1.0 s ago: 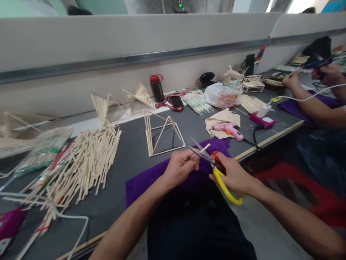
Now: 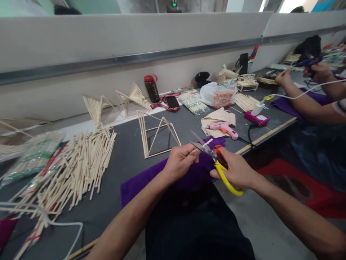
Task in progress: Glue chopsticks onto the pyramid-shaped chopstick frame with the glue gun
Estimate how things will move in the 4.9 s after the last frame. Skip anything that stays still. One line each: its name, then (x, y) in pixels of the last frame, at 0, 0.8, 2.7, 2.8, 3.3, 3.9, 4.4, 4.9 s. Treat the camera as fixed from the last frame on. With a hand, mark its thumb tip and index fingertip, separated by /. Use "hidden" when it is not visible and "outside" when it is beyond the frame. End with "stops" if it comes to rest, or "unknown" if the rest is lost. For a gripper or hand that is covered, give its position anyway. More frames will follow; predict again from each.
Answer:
scissors with yellow and red handles: (216, 158) (214, 159) (204, 87) (200, 86) (196, 99) (194, 102) stops
single wooden chopstick: (201, 148) (198, 148) (193, 157) (194, 158) (197, 160) (182, 143) (179, 147) (174, 137)
beige cloth mat: (218, 121) (218, 121) (209, 117) (207, 115) (206, 120) (203, 118) stops
left hand: (198, 151)/(197, 162) (195, 151)/(194, 165) (201, 158)/(202, 160) (201, 159)/(203, 161) (202, 161)/(205, 163) (188, 143)/(192, 148) (185, 148)/(187, 158) (148, 145)/(156, 151)
right hand: (212, 171)/(219, 161) (212, 171)/(216, 164) (200, 92)/(202, 93) (199, 92)/(200, 93) (196, 103)/(198, 101) (189, 98)/(188, 100) (181, 139)/(186, 143) (194, 125)/(201, 132)

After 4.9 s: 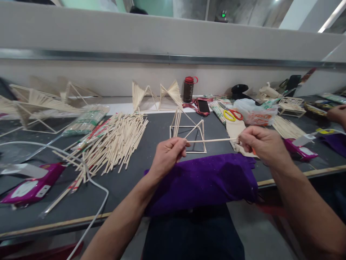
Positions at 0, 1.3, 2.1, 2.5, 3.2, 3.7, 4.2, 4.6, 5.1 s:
single wooden chopstick: (212, 141) (208, 158) (191, 116) (183, 127) (181, 130) (180, 130) (180, 128) stops
left hand: (188, 140)/(190, 148) (217, 160)/(213, 171) (179, 126)/(180, 126) (181, 133)/(182, 132) (181, 138)/(181, 137) stops
right hand: (236, 135)/(241, 144) (213, 135)/(214, 132) (194, 97)/(197, 96) (184, 109)/(186, 108) (180, 113)/(186, 111) (180, 113)/(185, 111) (185, 109)/(188, 111) (183, 113)/(185, 113) (182, 112)/(183, 112)

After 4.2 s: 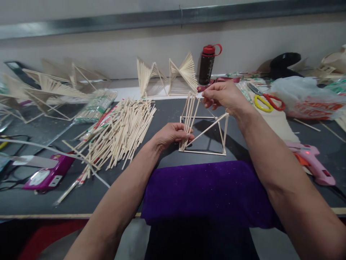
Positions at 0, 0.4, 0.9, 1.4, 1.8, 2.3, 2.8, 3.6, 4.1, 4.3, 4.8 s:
right hand: (201, 95)/(205, 97) (198, 101)/(201, 100) stops

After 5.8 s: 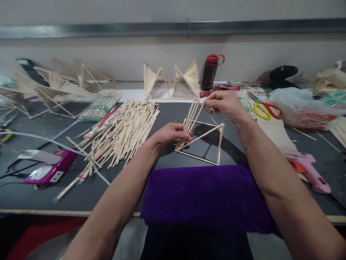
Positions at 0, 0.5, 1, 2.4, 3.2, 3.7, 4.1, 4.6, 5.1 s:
pink hot glue gun: (305, 163) (305, 163) (305, 163) (318, 183) (273, 165) hidden (309, 13) (237, 89) (235, 91)
right hand: (204, 103)/(204, 105) (207, 100)/(209, 102) (290, 125)/(288, 129) (299, 191)/(301, 193) (282, 172)/(280, 168) (320, 72)/(318, 78) (281, 50)/(263, 60) (233, 93)/(230, 99) (231, 95)/(229, 104)

